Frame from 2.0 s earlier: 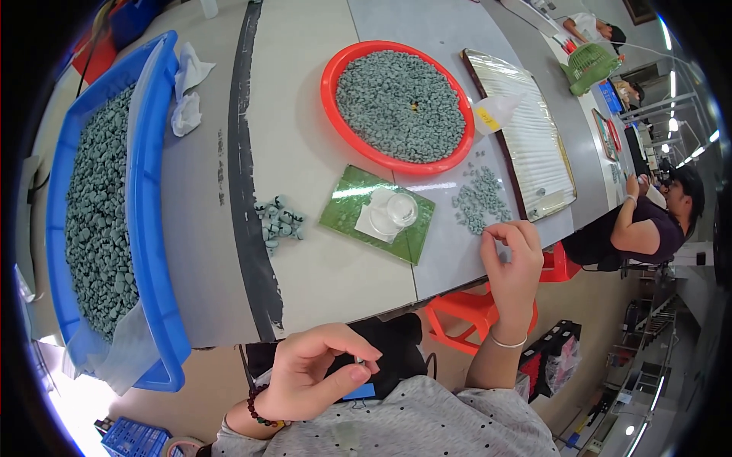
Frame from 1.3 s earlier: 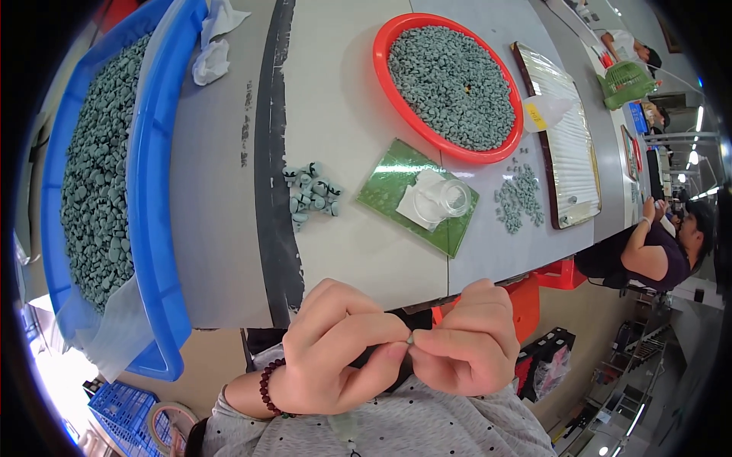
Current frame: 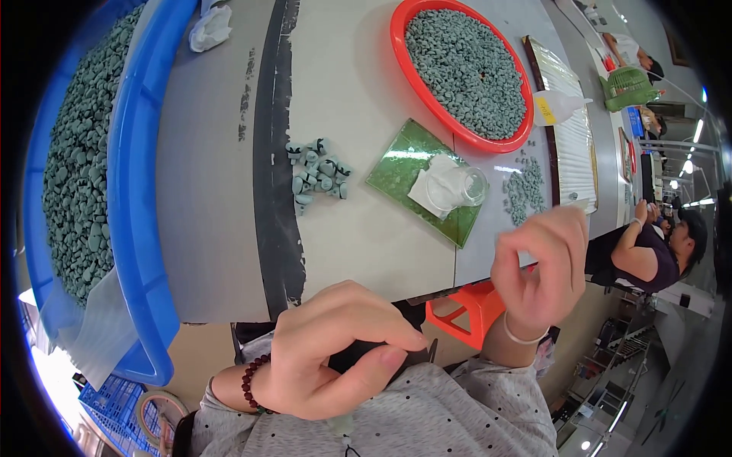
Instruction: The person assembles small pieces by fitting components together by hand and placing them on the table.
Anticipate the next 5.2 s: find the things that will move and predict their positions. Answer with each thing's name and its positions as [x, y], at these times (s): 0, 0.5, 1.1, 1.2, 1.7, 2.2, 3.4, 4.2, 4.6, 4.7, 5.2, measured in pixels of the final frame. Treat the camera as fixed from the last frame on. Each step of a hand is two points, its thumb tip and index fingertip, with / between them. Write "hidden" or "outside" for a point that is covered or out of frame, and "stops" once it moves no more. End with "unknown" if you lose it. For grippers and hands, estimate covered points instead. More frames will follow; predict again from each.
grey-green toy figure body: hidden [402, 357] [399, 359] [402, 361] [357, 329] [376, 430] [336, 407] [356, 387] [360, 383] [365, 382] [381, 360]
tiny grey-green plastic part: hidden hidden hidden hidden [244, 216] [240, 221] hidden hidden hidden [400, 395] [422, 403]
left hand: [396, 357]/[407, 341] [396, 382]/[398, 347] [395, 392]/[388, 350] [396, 391]/[391, 351] [377, 372]/[354, 322] [368, 437]/[375, 421] [336, 428]/[324, 403] [351, 414]/[333, 379] [351, 404]/[330, 369] [353, 400]/[332, 373] [365, 369]/[352, 366]
right hand: [497, 241]/[509, 237] [497, 204]/[502, 198] [498, 217]/[505, 207] [489, 251]/[504, 246] [465, 271]/[471, 272] [322, 224]/[287, 214] [459, 234]/[459, 232] [515, 206]/[511, 195] [500, 295]/[504, 299] [441, 350]/[452, 354] [417, 396]/[427, 384]

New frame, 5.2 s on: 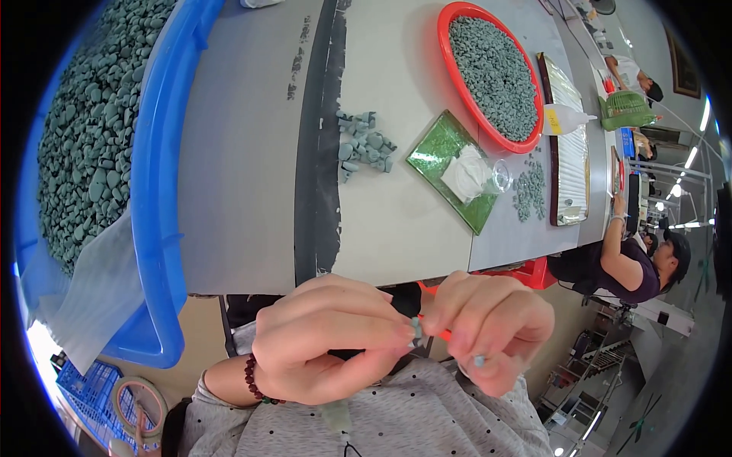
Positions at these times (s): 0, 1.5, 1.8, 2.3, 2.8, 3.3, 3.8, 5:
grey-green toy figure body: [415, 332] [406, 344] [401, 351] [415, 356] [418, 361] [420, 367] [436, 366] hidden
tiny grey-green plastic part: [479, 361] [462, 339] [461, 343] [449, 346] [445, 345] [440, 348] [463, 337] hidden
left hand: [393, 345]/[390, 338] [403, 351]/[414, 339] [398, 363]/[419, 336] [414, 375]/[426, 330] [415, 379]/[422, 334] [416, 378]/[427, 337] [429, 377]/[435, 338] [436, 362]/[457, 322]
right hand: [450, 368]/[465, 352] [448, 355]/[466, 335] [447, 362]/[461, 340] [443, 348]/[450, 345] [440, 348]/[447, 346] [448, 341]/[442, 351] [452, 345]/[465, 344] [446, 344]/[453, 344]

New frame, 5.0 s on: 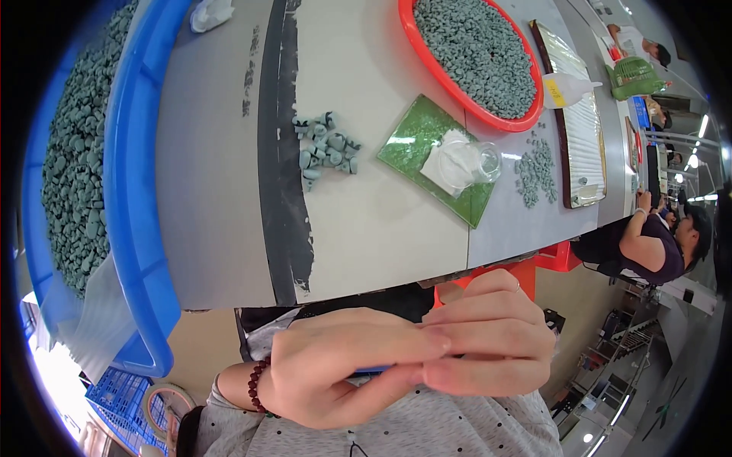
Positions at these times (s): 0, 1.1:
left hand: [424, 378]/[439, 341] [379, 301]/[402, 290]
right hand: [435, 359]/[438, 363] [560, 209]/[565, 200]

